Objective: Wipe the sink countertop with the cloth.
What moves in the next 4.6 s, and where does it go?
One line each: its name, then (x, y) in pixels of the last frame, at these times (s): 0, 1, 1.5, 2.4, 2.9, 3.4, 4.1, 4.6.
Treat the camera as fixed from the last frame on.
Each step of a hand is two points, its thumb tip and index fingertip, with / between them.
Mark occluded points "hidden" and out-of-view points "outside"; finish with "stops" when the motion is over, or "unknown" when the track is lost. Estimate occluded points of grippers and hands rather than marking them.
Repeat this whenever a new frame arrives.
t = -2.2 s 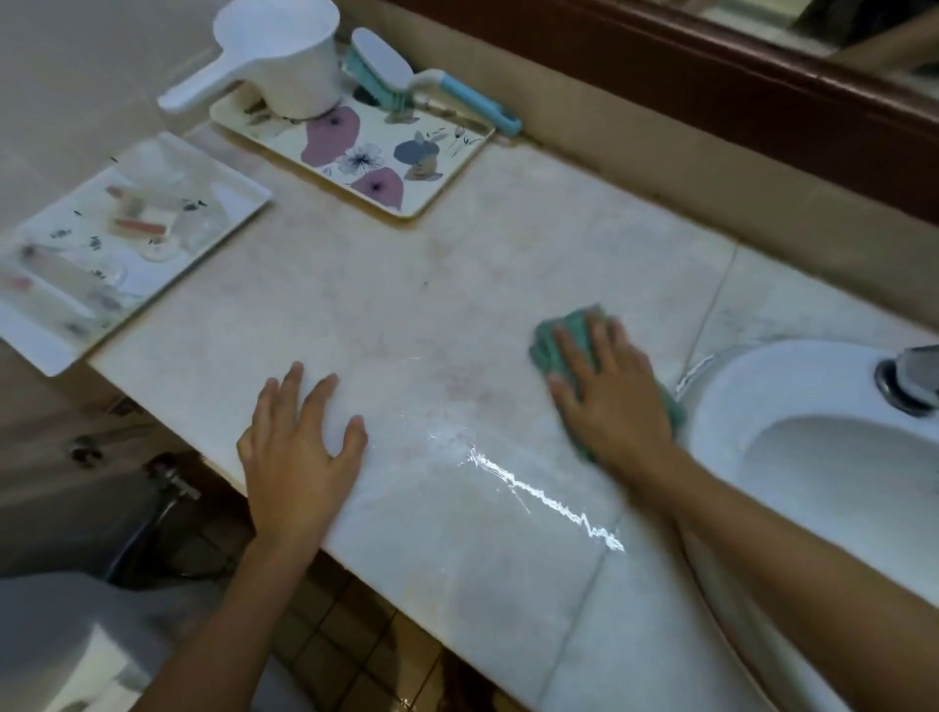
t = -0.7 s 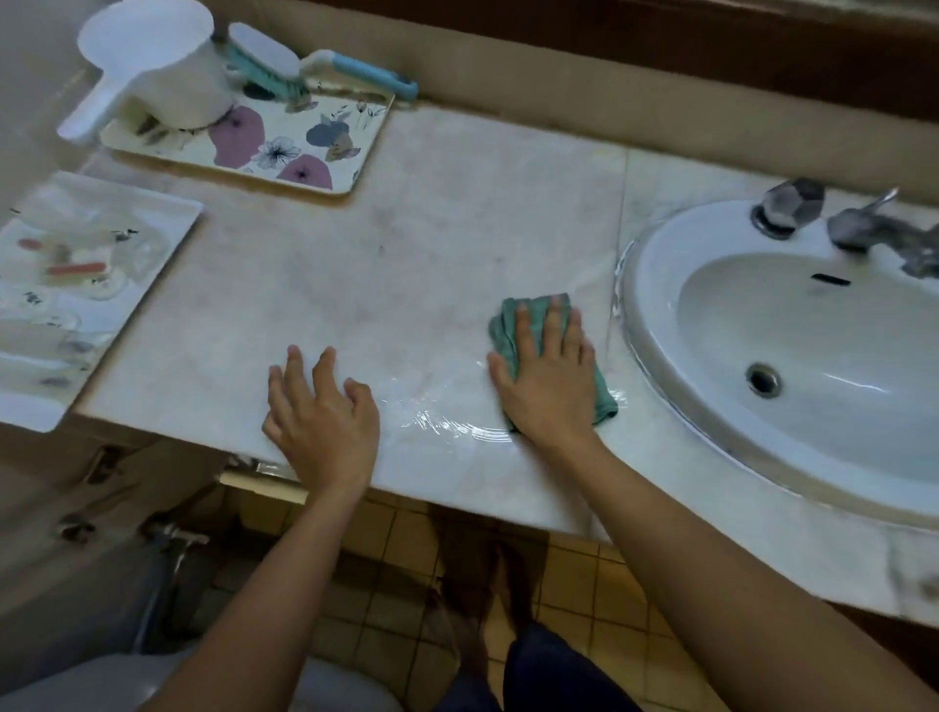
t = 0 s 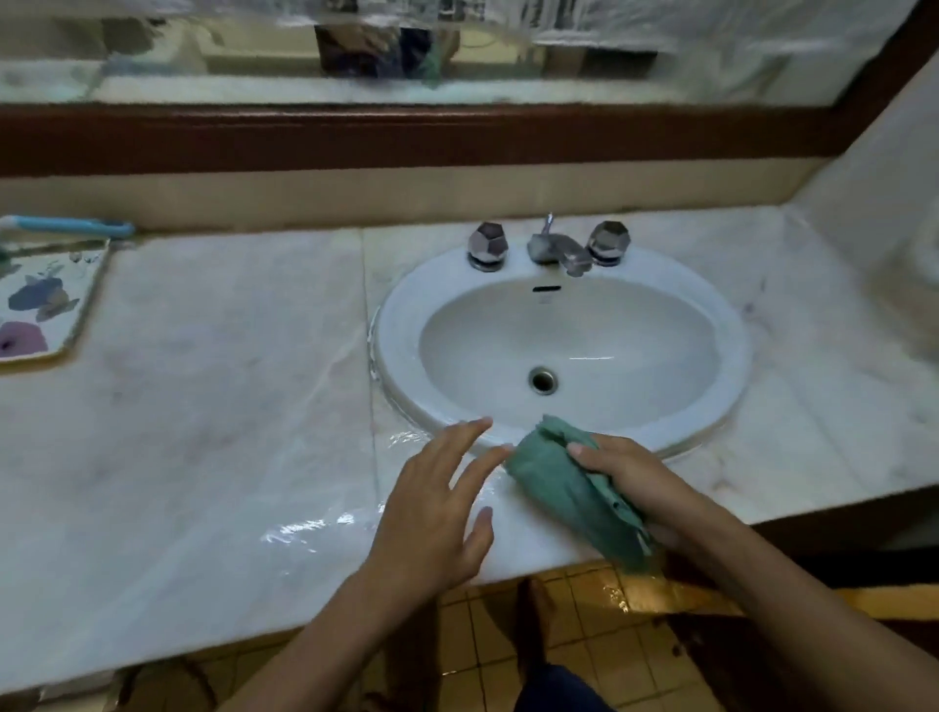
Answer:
green cloth: (577, 492) (673, 288) (685, 273) (837, 411) (868, 375) (836, 256) (897, 336) (932, 414)
left hand: (488, 510)/(504, 446) (665, 316)/(665, 307) (716, 305)/(697, 286) (696, 389)/(667, 345) (823, 330)/(797, 290) (793, 318)/(776, 297) (793, 325)/(780, 305) (798, 328)/(784, 308)
right hand: (569, 453)/(548, 451) (685, 295)/(677, 287) (692, 280)/(689, 264) (854, 393)/(831, 401) (849, 358)/(847, 330) (827, 236)/(846, 225) (881, 311)/(898, 300) (906, 382)/(918, 363)

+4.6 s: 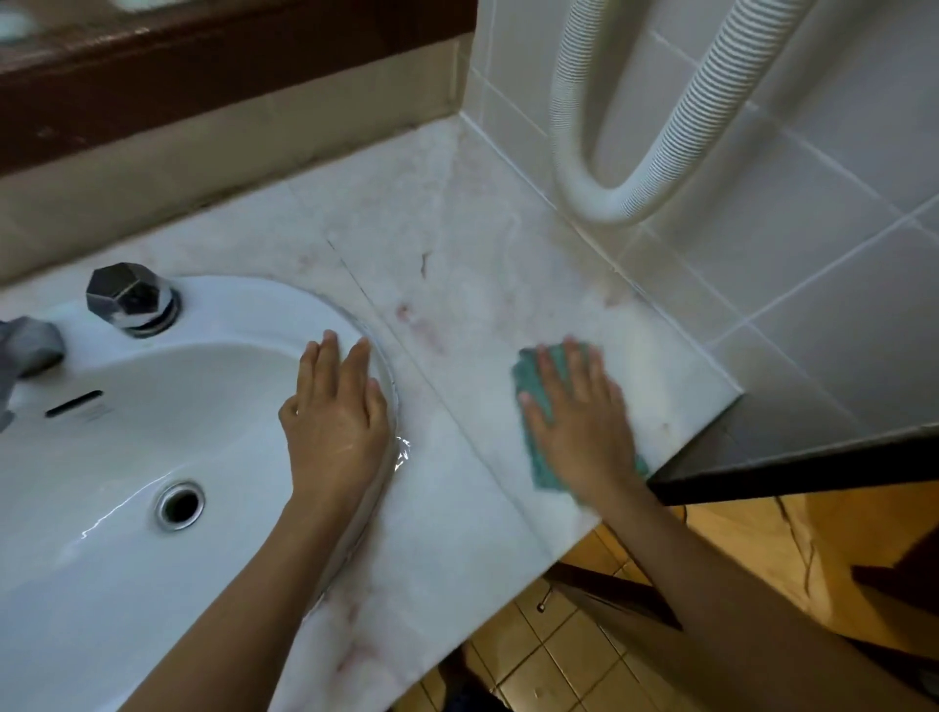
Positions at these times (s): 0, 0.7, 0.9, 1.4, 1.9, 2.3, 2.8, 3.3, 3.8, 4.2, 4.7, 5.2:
green cloth: (569, 414) (545, 424) (486, 493) outside outside outside outside outside outside outside outside outside
left hand: (369, 380)/(363, 342) (325, 482)/(317, 451) (255, 626)/(261, 581) outside outside outside outside outside outside outside outside outside
right hand: (531, 387)/(549, 341) (509, 403)/(535, 354) (441, 476)/(494, 421) outside outside outside outside outside outside outside outside outside

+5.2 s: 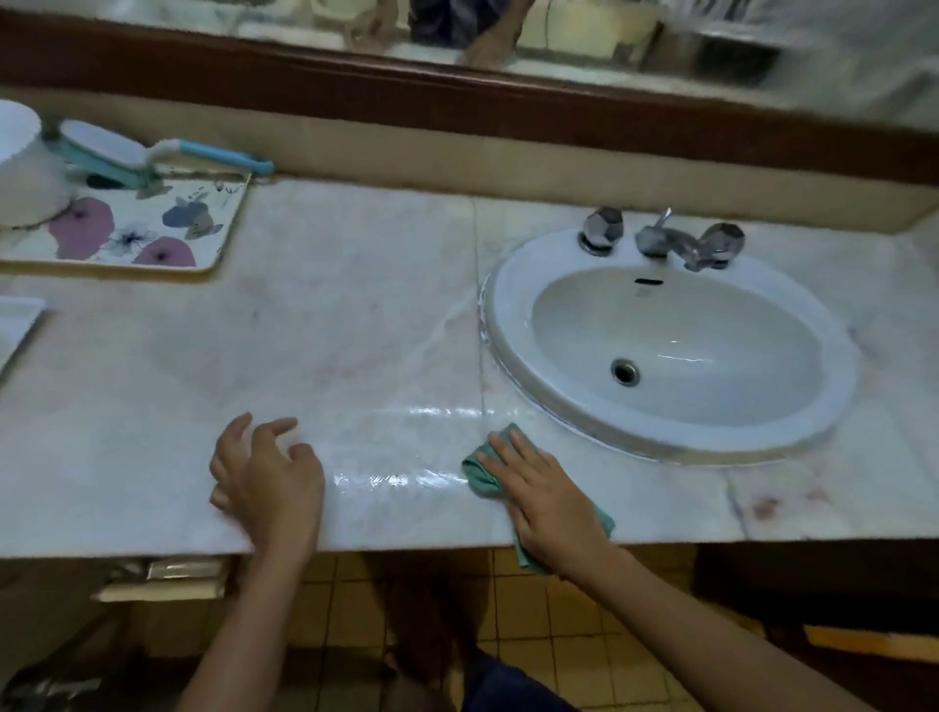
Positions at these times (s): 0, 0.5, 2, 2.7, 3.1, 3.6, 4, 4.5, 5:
green cloth: (528, 493) (737, 450) (765, 337) (920, 412) outside outside (931, 339) outside outside
left hand: (294, 453)/(296, 431) (645, 465)/(709, 391) (767, 375)/(778, 349) (824, 374)/(856, 357) (932, 397)/(909, 368) outside/(903, 326) (909, 359)/(872, 326) (911, 346)/(877, 313) (921, 353)/(890, 318)
right hand: (502, 492)/(480, 450) (721, 399)/(686, 389) (769, 343)/(761, 328) outside/(903, 396) outside outside (909, 331)/(916, 308) outside outside

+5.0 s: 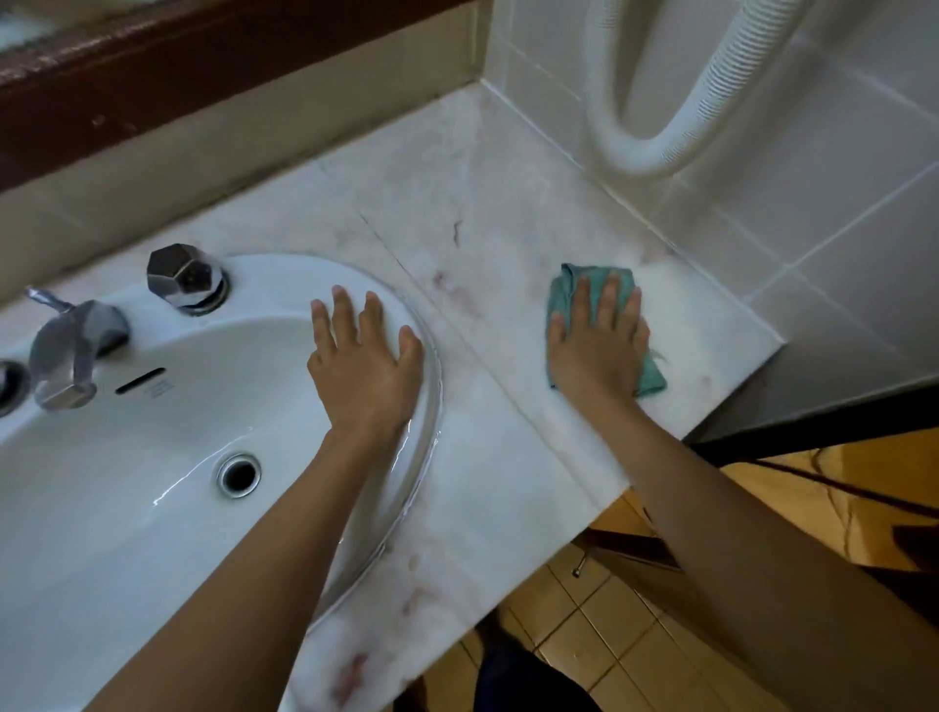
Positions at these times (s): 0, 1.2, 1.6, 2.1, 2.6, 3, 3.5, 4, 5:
green cloth: (600, 329) (516, 514) outside outside outside outside outside outside outside
left hand: (402, 331)/(367, 296) (264, 659)/(249, 610) outside outside outside outside outside outside outside
right hand: (562, 314)/(592, 278) (466, 513)/(488, 451) outside/(286, 697) outside outside outside outside outside outside

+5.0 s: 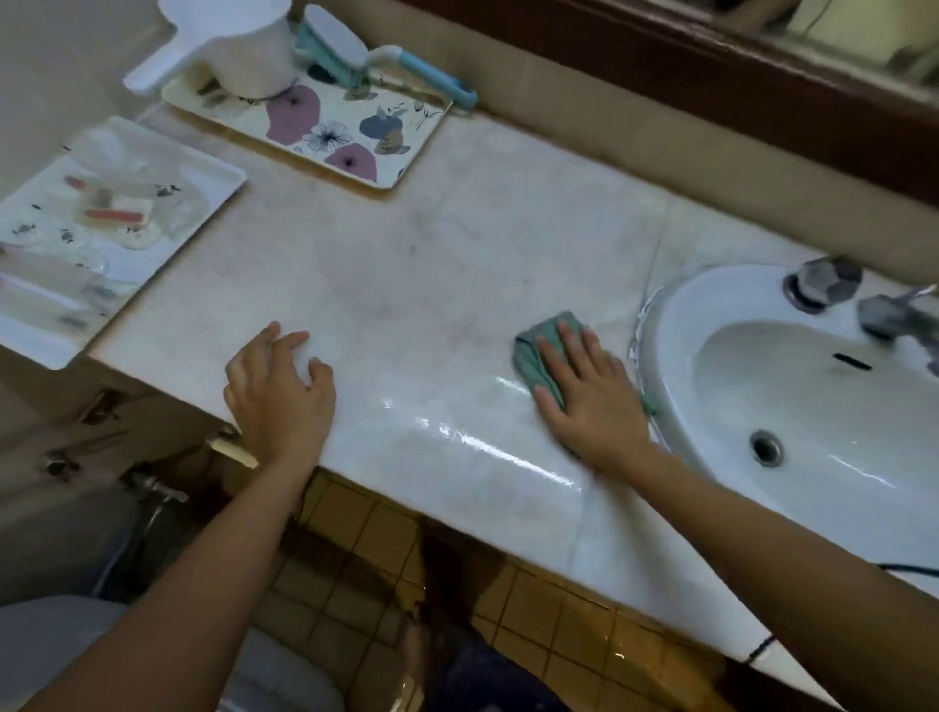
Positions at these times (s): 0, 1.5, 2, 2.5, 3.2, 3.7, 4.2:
green cloth: (569, 370) outside outside outside (933, 569) (540, 429) (420, 320)
left hand: (317, 365)/(306, 341) outside outside outside (848, 548)/(866, 498) (441, 460)/(419, 399) (324, 435)/(314, 392)
right hand: (540, 387)/(545, 336) outside outside outside outside/(871, 554) (557, 408)/(556, 422) (400, 362)/(425, 366)

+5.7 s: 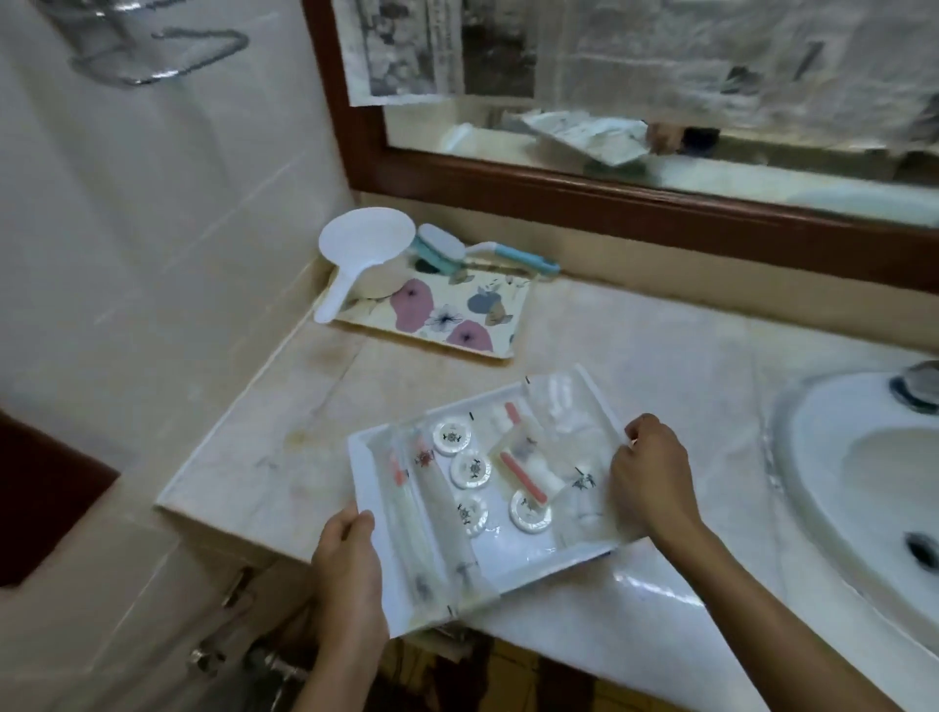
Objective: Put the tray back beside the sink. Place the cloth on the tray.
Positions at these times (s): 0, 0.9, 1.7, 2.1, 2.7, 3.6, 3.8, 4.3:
green cloth: hidden hidden hidden hidden hidden (712, 541) (712, 541) (645, 524)
white tray with toiletries: (496, 492) outside outside outside outside hidden hidden hidden
left hand: (367, 512)/(375, 507) outside outside outside outside outside outside/(658, 663) (560, 529)/(526, 482)
right hand: (641, 452)/(628, 443) outside outside outside outside outside (864, 660)/(842, 651) (645, 481)/(657, 465)

